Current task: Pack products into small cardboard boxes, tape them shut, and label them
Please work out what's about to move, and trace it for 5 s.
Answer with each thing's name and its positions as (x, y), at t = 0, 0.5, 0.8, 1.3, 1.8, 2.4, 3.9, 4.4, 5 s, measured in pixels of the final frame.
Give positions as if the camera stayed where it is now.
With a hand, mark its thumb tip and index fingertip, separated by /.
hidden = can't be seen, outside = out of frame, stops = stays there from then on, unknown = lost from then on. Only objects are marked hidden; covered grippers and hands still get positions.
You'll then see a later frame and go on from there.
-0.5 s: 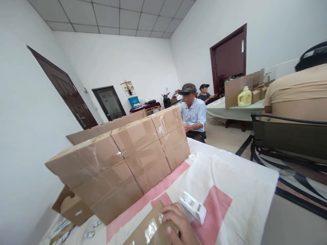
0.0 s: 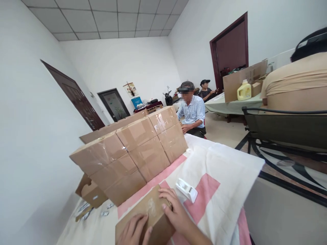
small brown cardboard box: (146, 221) (140, 233) stops
left hand: (150, 227)/(147, 215) (185, 228)/(194, 221) (194, 202)/(193, 185) (189, 198)/(185, 182) (189, 196)/(180, 181) (189, 196)/(177, 180) (188, 197)/(177, 181) (188, 196)/(177, 181) (192, 199)/(177, 180)
right hand: (162, 205)/(158, 199) (193, 176)/(190, 172) (192, 184)/(189, 180) (185, 183)/(185, 186) (186, 182)/(187, 188) (183, 184)/(190, 191) (189, 195)/(196, 197) (190, 193)/(195, 196) (193, 199)/(195, 207)

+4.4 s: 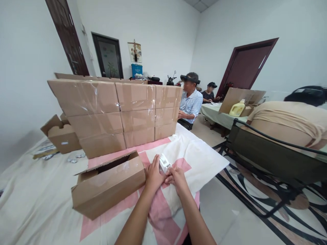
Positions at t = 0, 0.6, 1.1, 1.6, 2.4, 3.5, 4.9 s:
small brown cardboard box: (109, 185) (109, 185) (109, 185) (109, 185) (109, 185) (109, 185) (119, 177)
strip of clear tape: hidden (169, 173) (169, 174) hidden hidden (178, 164) (113, 170)
left hand: (165, 169)/(159, 155) (167, 172)/(159, 155) (166, 166)/(157, 155) (179, 154)/(174, 147) (179, 158)/(174, 158) (178, 151)/(180, 152) (104, 167)/(104, 169)
right hand: (168, 167)/(171, 170) (170, 172)/(169, 178) (168, 171)/(168, 176) (167, 171)/(167, 174) (167, 167)/(166, 173) (175, 178)/(176, 184) (142, 158)/(139, 148)

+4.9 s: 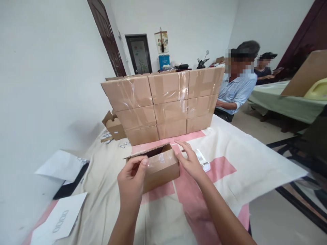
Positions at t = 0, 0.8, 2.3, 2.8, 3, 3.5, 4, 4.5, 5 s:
small brown cardboard box: (156, 167) (163, 164) stops
strip of clear tape: (152, 162) (172, 163) (184, 180) (186, 178) (186, 177) (183, 178) (175, 174) (175, 180) (178, 184)
left hand: (145, 159)/(145, 160) (162, 157)/(160, 163) (170, 170)/(168, 175) (172, 168)/(171, 173) (173, 168)/(171, 171) (170, 169)/(169, 172) (156, 161)/(155, 163) (165, 173)/(166, 172) (165, 180)/(164, 179)
right hand: (177, 153)/(174, 142) (171, 170)/(167, 167) (173, 194)/(172, 185) (176, 185)/(179, 183) (178, 181)/(180, 184) (177, 180)/(179, 194) (169, 183)/(167, 180) (168, 185)/(174, 190) (168, 194)/(180, 201)

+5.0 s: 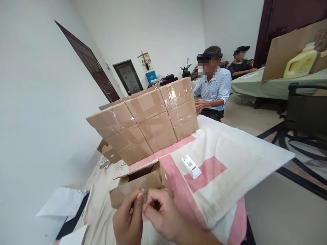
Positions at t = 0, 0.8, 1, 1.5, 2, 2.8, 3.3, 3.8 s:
small brown cardboard box: (138, 185) (143, 191) (144, 191) (144, 189) (143, 188) (143, 185) (137, 192) (121, 197)
strip of clear tape: (144, 197) (131, 182) (140, 183) (142, 173) (146, 177) (147, 173) (139, 179) (124, 187)
left hand: (142, 195)/(143, 195) (126, 181)/(125, 182) (134, 179)/(134, 181) (138, 169)/(139, 170) (144, 171)/(145, 176) (146, 169)/(142, 162) (139, 173)/(139, 163) outside
right hand: (142, 208)/(153, 213) (149, 183)/(146, 163) (148, 179)/(144, 169) (152, 179)/(146, 176) (152, 180)/(150, 177) (154, 178)/(150, 177) (151, 179)/(149, 176) outside

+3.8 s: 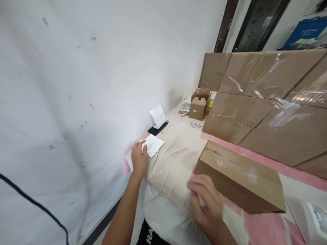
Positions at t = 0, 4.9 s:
white label sheet: (131, 160) (157, 156)
left hand: (149, 146)/(148, 143) (172, 156)/(168, 153)
right hand: (195, 192)/(191, 190) outside

